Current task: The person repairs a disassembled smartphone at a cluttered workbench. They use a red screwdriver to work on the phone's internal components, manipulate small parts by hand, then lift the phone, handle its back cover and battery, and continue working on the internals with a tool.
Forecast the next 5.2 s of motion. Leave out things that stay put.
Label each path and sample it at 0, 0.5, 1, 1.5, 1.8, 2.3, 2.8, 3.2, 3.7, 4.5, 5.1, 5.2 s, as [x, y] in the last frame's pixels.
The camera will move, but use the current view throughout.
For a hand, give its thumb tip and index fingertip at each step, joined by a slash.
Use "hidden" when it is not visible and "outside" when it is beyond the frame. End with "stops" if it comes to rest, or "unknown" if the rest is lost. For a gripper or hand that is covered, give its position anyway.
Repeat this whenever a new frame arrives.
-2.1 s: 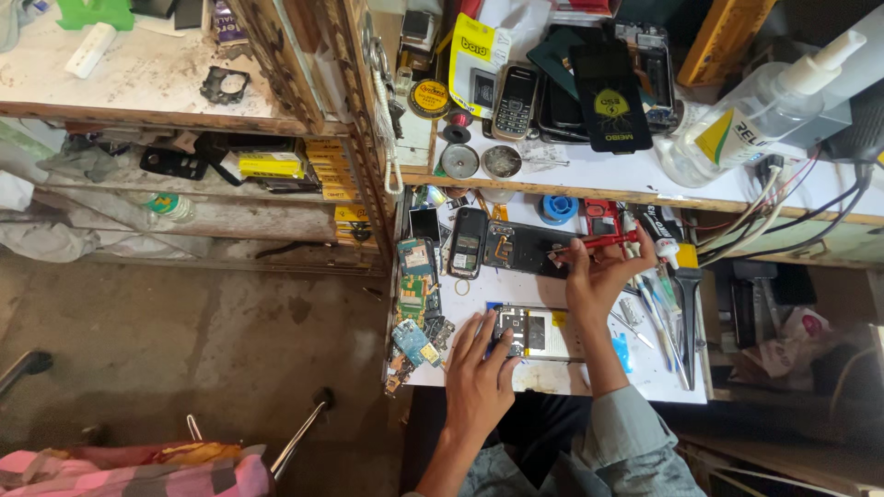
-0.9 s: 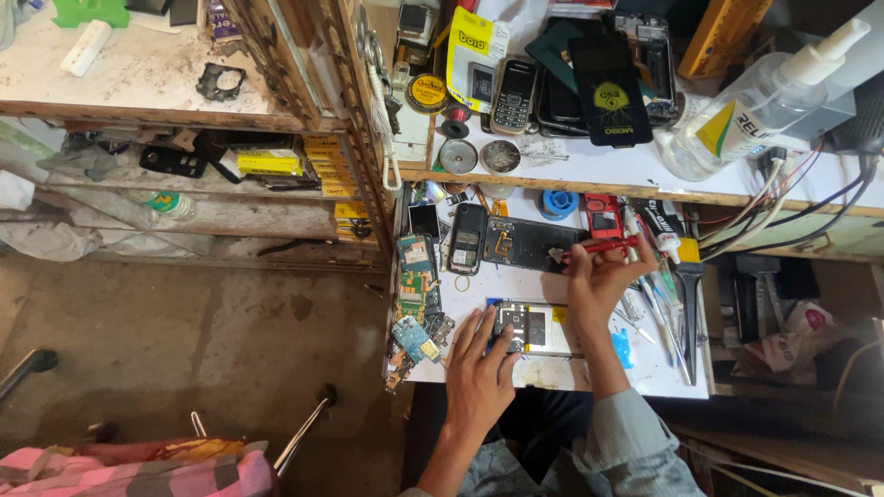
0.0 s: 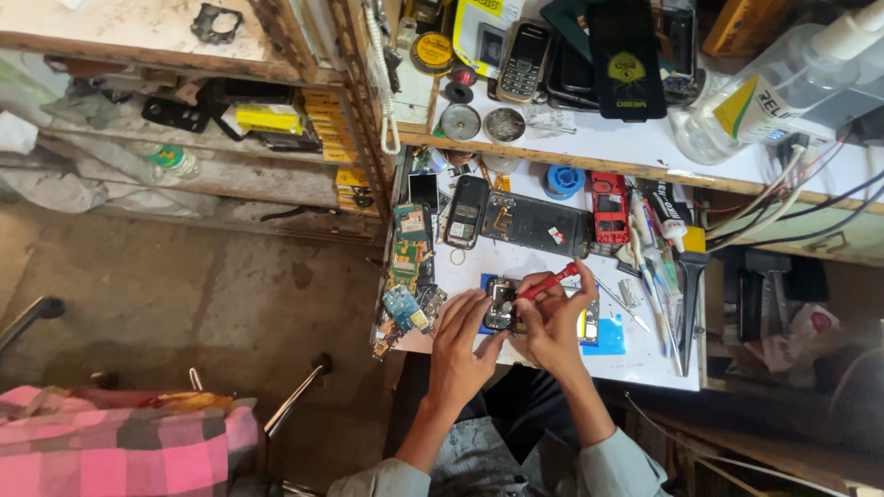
red screwdriver: [547, 283] [531, 292] [529, 291] [526, 290] [526, 288] [526, 289] [528, 288] [527, 289] [510, 309] [510, 310] [519, 308] [512, 306]
opened smartphone with exposed battery: [539, 312] [541, 307] [542, 306] [544, 305] [543, 305] [543, 305] [543, 306] [544, 306] [545, 304] [552, 302] stops
left hand: [503, 333]/[487, 298] [505, 328]/[489, 297] [506, 325]/[491, 296] [504, 325]/[492, 295] [480, 316]/[491, 294] [484, 316]/[491, 296] [484, 315]/[489, 295] [485, 315]/[490, 295] [497, 324]/[491, 297] [518, 317]/[515, 284] stops
right hand: [513, 291]/[573, 243] [505, 301]/[553, 248] [505, 300]/[548, 245] [500, 299]/[544, 242] [500, 299]/[543, 241] [499, 298]/[544, 242] [498, 297]/[546, 241] [497, 299]/[545, 242] [493, 307]/[491, 293] [506, 306]/[513, 288] [500, 302]/[512, 270] [500, 314]/[515, 285]

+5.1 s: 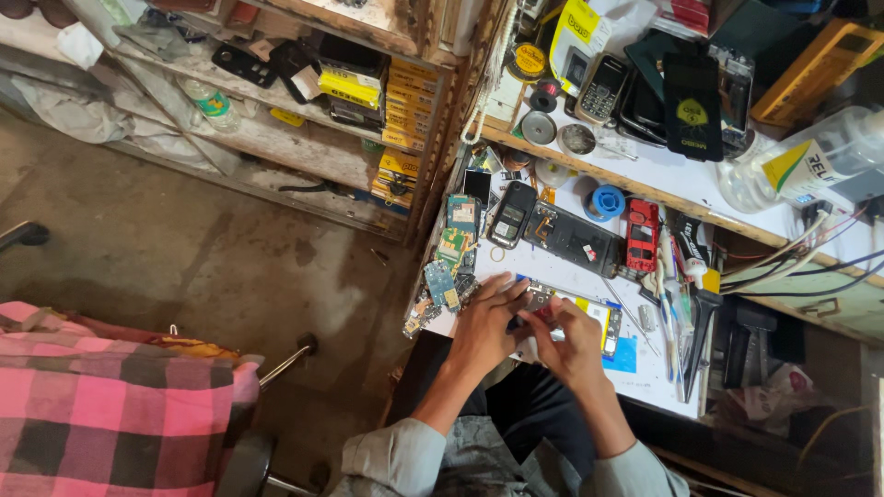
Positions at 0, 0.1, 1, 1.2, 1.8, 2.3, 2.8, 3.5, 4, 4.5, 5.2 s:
red screwdriver: [544, 313] [540, 310] [531, 318] [532, 318] [531, 313] [591, 296] [611, 293] [624, 259] [618, 259] [570, 295] [560, 295]
opened smartphone with exposed battery: [568, 316] [568, 315] [566, 315] [568, 315] [565, 316] [559, 317] [556, 320] [544, 321] [546, 322] [552, 324] [554, 325]
left hand: [532, 325]/[534, 290] [530, 326]/[536, 289] [519, 326]/[532, 294] [519, 322]/[532, 291] [525, 326]/[530, 291] [535, 331]/[526, 294] [530, 317]/[516, 296] [519, 322]/[508, 302] [520, 324]/[509, 303] [521, 340]/[503, 290] [520, 342]/[509, 302]
right hand: [522, 306]/[548, 275] [522, 317]/[551, 289] [519, 315]/[541, 286] [522, 318]/[531, 294] [527, 311]/[523, 297] [577, 285]/[632, 269] [607, 275]/[652, 270] [618, 235]/[674, 233] [611, 238]/[664, 235] [548, 293]/[596, 274] [539, 292]/[586, 267]

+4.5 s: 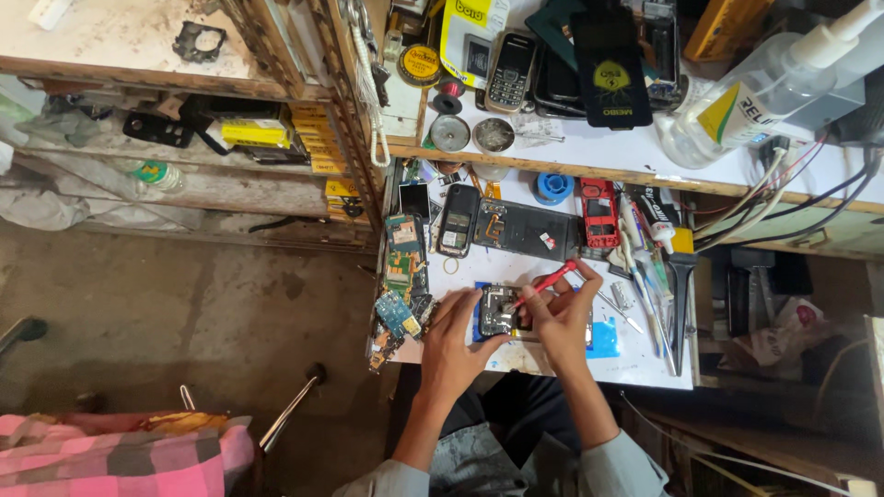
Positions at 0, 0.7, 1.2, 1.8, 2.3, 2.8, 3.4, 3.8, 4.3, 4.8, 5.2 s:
left hand: [507, 337]/[477, 292] [506, 340]/[487, 302] [484, 316]/[485, 300] stops
right hand: [523, 284]/[569, 253] [513, 286]/[557, 249] [512, 286]/[556, 253] stops

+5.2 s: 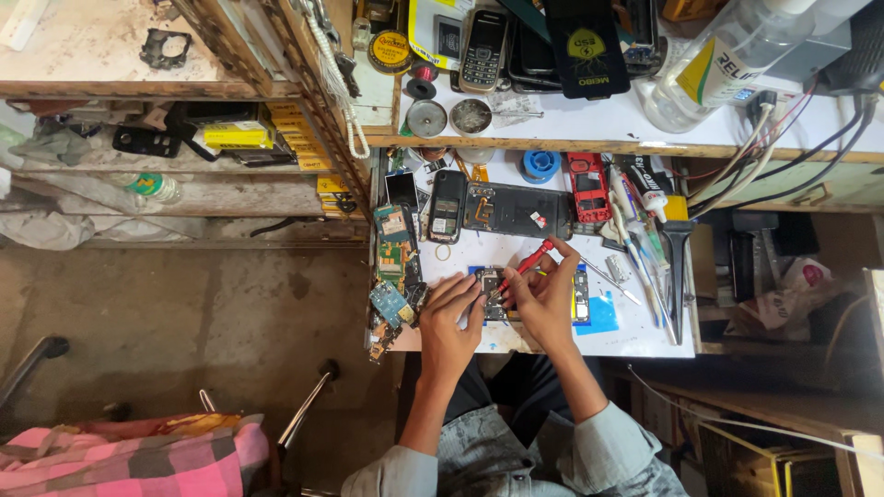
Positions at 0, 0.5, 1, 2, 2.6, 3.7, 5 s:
red screwdriver: [529, 261] [530, 261] [530, 262] [530, 263] [531, 265] [531, 265] [519, 282]
left hand: [480, 297]/[477, 284] [478, 297]/[477, 285] [477, 298]/[477, 284] [476, 300]/[474, 283] [477, 300]/[474, 283] [477, 299]/[474, 283] [495, 317]/[479, 284]
right hand: [506, 268]/[546, 234] [505, 267]/[545, 234] [506, 266]/[547, 233] [507, 269]/[547, 237] [503, 268]/[550, 234] [504, 268]/[551, 235] [497, 281]/[523, 243]

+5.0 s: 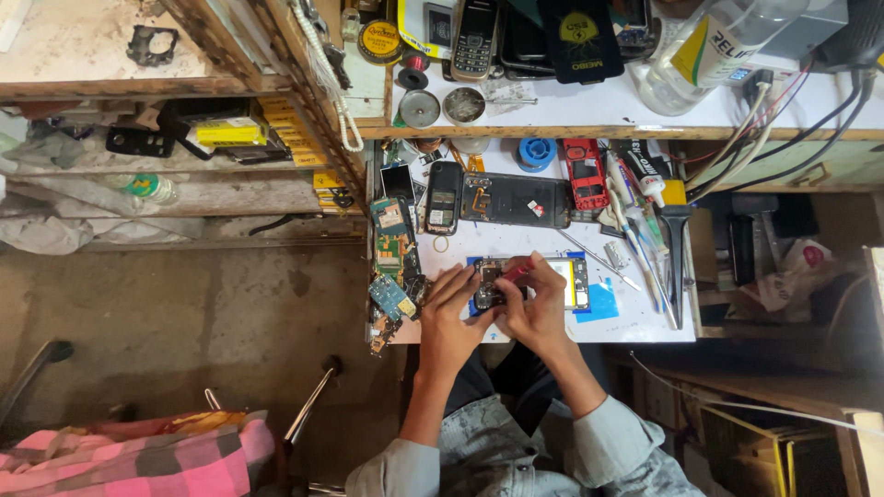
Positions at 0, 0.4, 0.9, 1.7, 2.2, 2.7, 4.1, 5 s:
red screwdriver: [518, 272] [499, 291] [507, 275] [517, 277] [512, 275] [503, 280] [504, 279] [580, 197]
right hand: [496, 272]/[521, 233] [496, 301]/[497, 273] [495, 281]/[512, 257] [505, 284]/[503, 275] [500, 285]/[503, 272] [489, 292]/[499, 244] [492, 281]/[495, 268] [554, 171]/[627, 150]

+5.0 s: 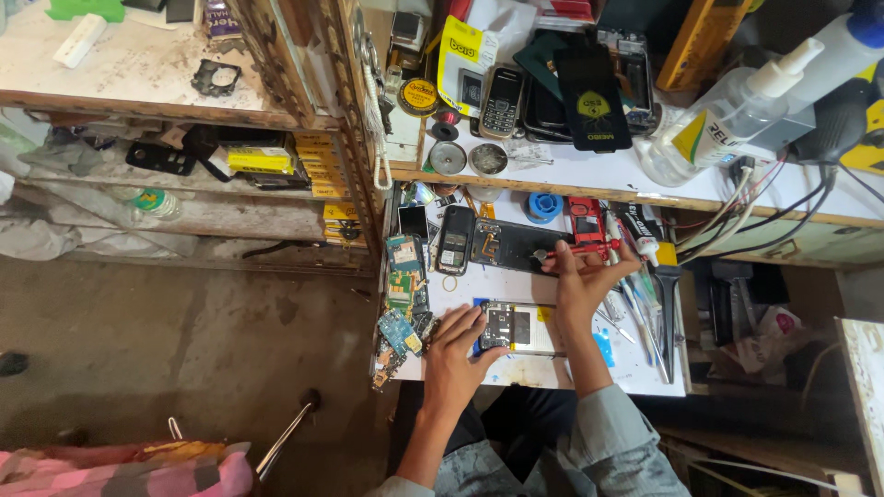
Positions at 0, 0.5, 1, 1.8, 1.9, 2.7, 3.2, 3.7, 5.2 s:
red screwdriver: [580, 250] [566, 238] [571, 239] [579, 298] [578, 300] [554, 295] [537, 292] [533, 291] [508, 318]
left hand: [506, 349]/[483, 316] [506, 350]/[483, 318] [506, 351]/[483, 318] [501, 354]/[471, 318] [505, 359]/[475, 319] [504, 362]/[482, 337] stops
right hand: [557, 224]/[625, 211] [536, 208]/[600, 189] [544, 216]/[607, 200] [564, 287]/[603, 267] [561, 289]/[600, 267] [528, 296]/[577, 265] [509, 290]/[560, 253] [504, 290]/[553, 251] [495, 315]/[495, 282]

